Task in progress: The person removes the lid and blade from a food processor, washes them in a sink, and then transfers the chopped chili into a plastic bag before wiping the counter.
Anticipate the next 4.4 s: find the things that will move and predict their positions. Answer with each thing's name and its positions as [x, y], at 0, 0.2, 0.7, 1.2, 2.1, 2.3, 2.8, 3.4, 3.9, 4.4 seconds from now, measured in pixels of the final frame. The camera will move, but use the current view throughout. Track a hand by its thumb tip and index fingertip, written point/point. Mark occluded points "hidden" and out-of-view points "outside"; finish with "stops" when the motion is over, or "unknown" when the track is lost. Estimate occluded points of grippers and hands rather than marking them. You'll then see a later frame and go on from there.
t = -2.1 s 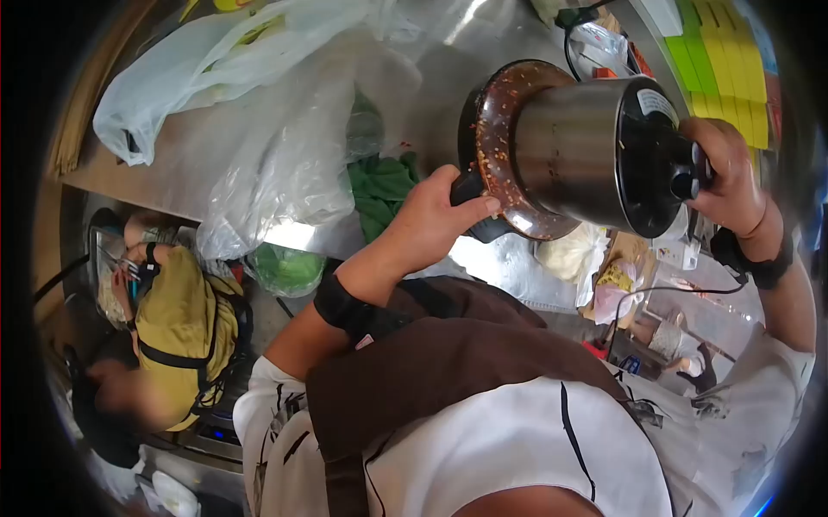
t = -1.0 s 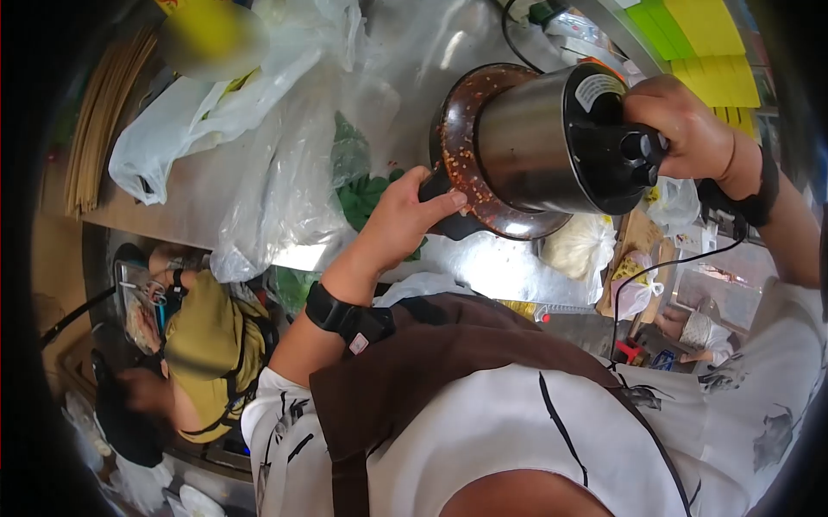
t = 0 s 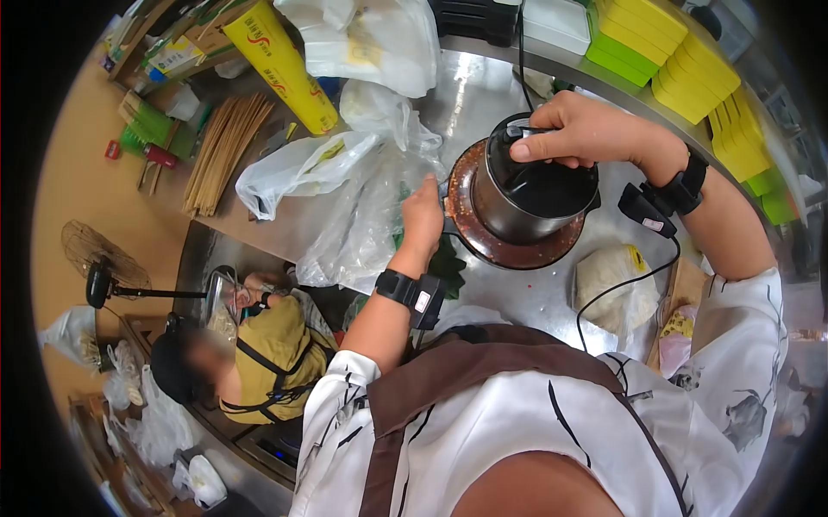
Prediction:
steel and black food processor motor: [533, 177] [530, 188] [521, 186] [541, 150] [544, 166] [539, 172] [542, 153] [538, 207] [541, 184] [541, 159]
food processor bowl of chopped chili: [510, 207] [505, 214] [494, 212] [517, 188] [514, 189] [509, 201] [516, 187] [501, 229] [509, 214] [517, 189]
clear round food processor lid: [514, 203] [509, 210] [499, 209] [521, 178] [518, 184] [514, 196] [521, 177] [508, 225] [515, 209] [521, 183]
left hand: [429, 175]/[446, 196] [430, 196]/[447, 219] [424, 200]/[441, 222] [439, 154]/[455, 182] [441, 166]/[450, 182] [450, 165]/[452, 180] [446, 158]/[457, 182] [445, 218]/[451, 231] [444, 188]/[452, 209] [446, 158]/[452, 180]
right hand: [514, 152]/[555, 162] [522, 184]/[550, 180] [508, 183]/[537, 167] [525, 119]/[553, 127] [533, 162]/[566, 157] [522, 147]/[554, 151] [521, 108]/[552, 127] [535, 217]/[570, 203] [522, 171]/[555, 166] [525, 127]/[561, 138]

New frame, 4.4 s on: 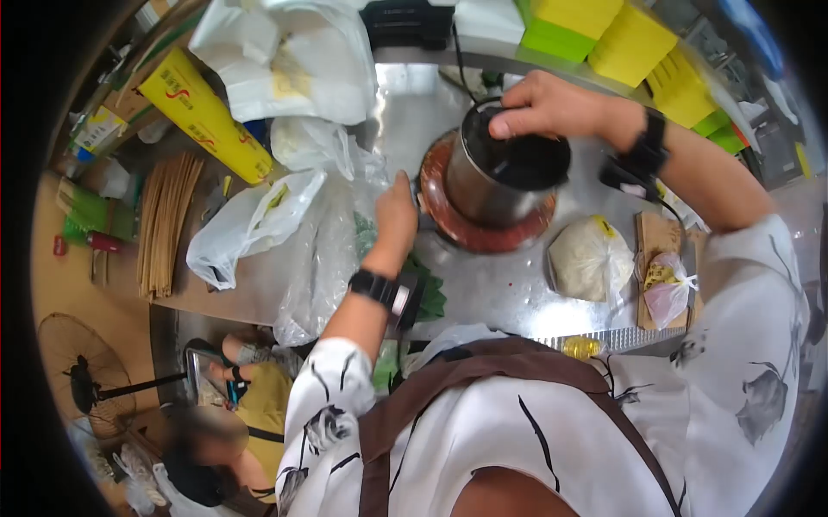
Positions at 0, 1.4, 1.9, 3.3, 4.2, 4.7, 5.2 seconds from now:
steel and black food processor motor: [507, 162] [631, 147] [578, 158] [529, 143] stops
food processor bowl of chopped chili: [485, 196] [478, 222] [455, 233] [447, 241] [451, 235] stops
clear round food processor lid: [488, 189] [479, 215] [455, 228] [449, 236] [534, 179] [543, 201] [545, 197]
chopper blade with white shaft: hidden [479, 213] [460, 227] [453, 237] stops
left hand: [401, 179]/[409, 200] [385, 214]/[407, 226] [361, 244]/[387, 252] [351, 253]/[380, 254] [348, 258]/[379, 253] [347, 263]/[377, 255] [350, 265]/[379, 254]
right hand: [493, 135]/[526, 138] [739, 71]/[707, 117] [592, 122]/[589, 131] [449, 313]/[454, 271] [645, 190]/[572, 168] [650, 198]/[579, 187] [643, 190]/[573, 187]

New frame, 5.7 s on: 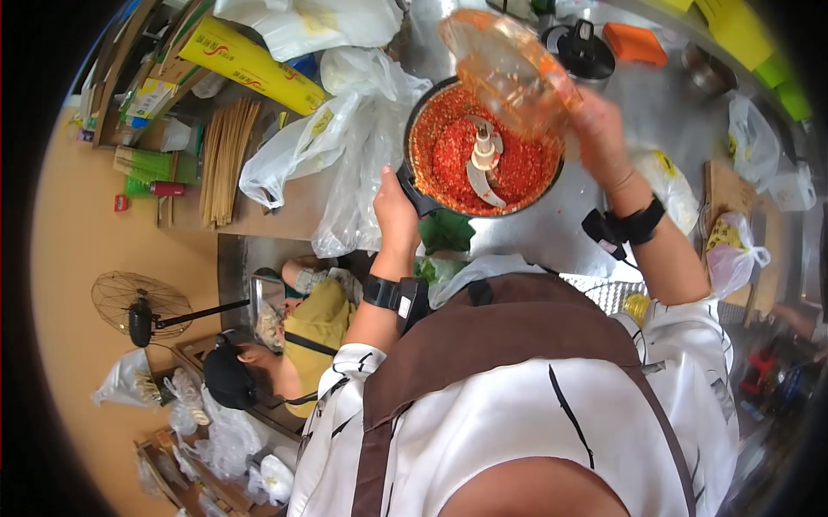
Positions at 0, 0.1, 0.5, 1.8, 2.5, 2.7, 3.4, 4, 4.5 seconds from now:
clear round food processor lid: [510, 75] [499, 82] [453, 129] [471, 137] [476, 136] [477, 133] [481, 136] [479, 133] [525, 34]
left hand: [384, 170]/[415, 177] [387, 165]/[415, 174] [365, 179]/[410, 165] [358, 183]/[405, 166] [362, 178]/[410, 166] [362, 178]/[409, 164] [368, 177]/[411, 170] [369, 179]/[412, 170] [366, 172]/[412, 174]
right hand: [585, 98]/[550, 94] [567, 108]/[540, 101] [478, 210]/[483, 160] [480, 202]/[494, 165] [492, 211]/[504, 177] [492, 207]/[507, 174] [493, 207]/[511, 173] [499, 210]/[506, 173] [637, 32]/[569, 41]

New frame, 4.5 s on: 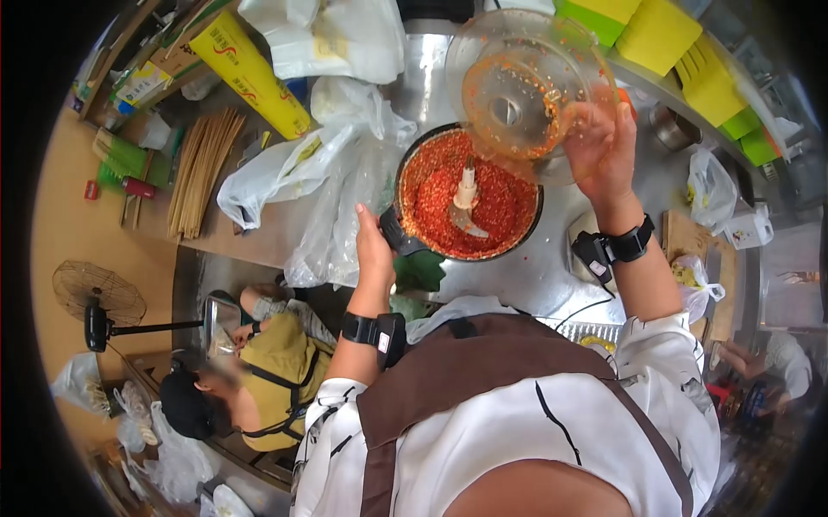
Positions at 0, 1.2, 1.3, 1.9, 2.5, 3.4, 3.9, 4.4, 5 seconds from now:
clear round food processor lid: [530, 97] [517, 125] [510, 126] [509, 126] [510, 137] [533, 125] [511, 129] [479, 119] [455, 80]
large clear plastic bag: [334, 217] [362, 215] [366, 212] [358, 223] [329, 227] [433, 163] [415, 158] [432, 192] [414, 224]
left hand: [355, 205]/[396, 212] [331, 212]/[340, 219] [335, 208]/[342, 216] [348, 182]/[347, 163] [285, 177]/[315, 188] [516, 224]/[555, 177] [483, 198]/[493, 183] [433, 147]/[424, 114] [445, 194]/[450, 188]
right hand: [626, 105]/[567, 108] [619, 130]/[562, 134] [614, 130]/[552, 133] [610, 129]/[550, 134] [606, 137]/[545, 145] [567, 141]/[518, 135] [568, 161]/[524, 157] [507, 150]/[478, 169] [476, 133]/[474, 126]

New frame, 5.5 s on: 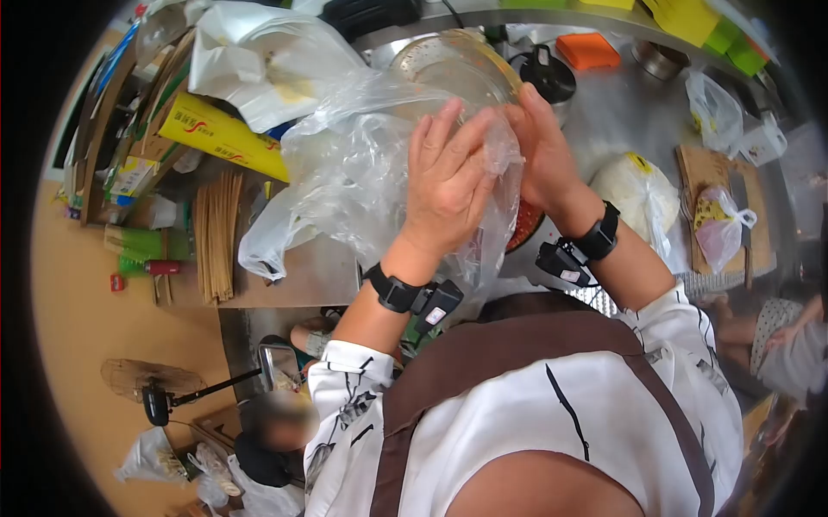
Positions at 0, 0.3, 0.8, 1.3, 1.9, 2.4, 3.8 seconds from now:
clear round food processor lid: [453, 88] [475, 113] [484, 124] [494, 137] [571, 112] [607, 120] [618, 135]
large clear plastic bag: [388, 181] [384, 211] [332, 265] [330, 230] [337, 265] stops
left hand: [490, 167]/[497, 145] [452, 214]/[459, 204] [270, 226]/[265, 218] [320, 188]/[308, 179] [293, 235]/[289, 225] [448, 180]/[439, 158] [475, 172]/[460, 167]
right hand: [529, 89]/[483, 105] [555, 71]/[495, 100] [577, 91]/[511, 114] [578, 107]/[514, 126] [661, 119]/[619, 99] [691, 140]/[655, 114] [690, 143]/[663, 124]

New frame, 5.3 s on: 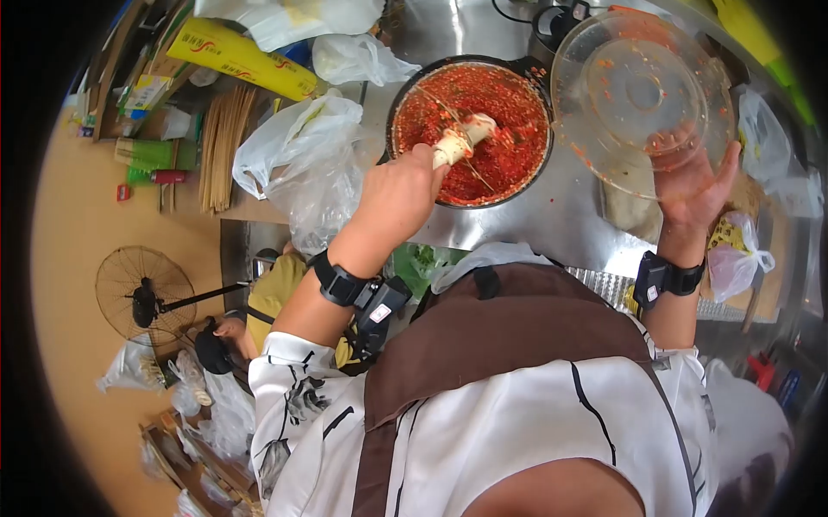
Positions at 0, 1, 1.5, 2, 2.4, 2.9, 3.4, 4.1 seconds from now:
clear round food processor lid: [643, 103] [679, 132] [691, 141] [689, 143] [682, 140] [680, 150] [664, 164] [662, 151]
chopper blade with white shaft: [462, 140] [461, 169] [449, 160] [463, 171] [459, 168] [448, 169] [427, 143] [444, 165]
left hand: [445, 168]/[422, 170] [459, 211]/[441, 217] [452, 204]/[434, 212] [459, 209]/[439, 216] [458, 216]/[438, 224] [448, 210]/[427, 217] [427, 198]/[404, 205] [433, 209]/[411, 211]
right hand: [735, 149]/[686, 119] [755, 185]/[715, 144] [761, 191]/[730, 158] [758, 187]/[726, 162] [753, 183]/[719, 152] [756, 195]/[719, 155] [749, 214]/[708, 181] [756, 204]/[710, 165]

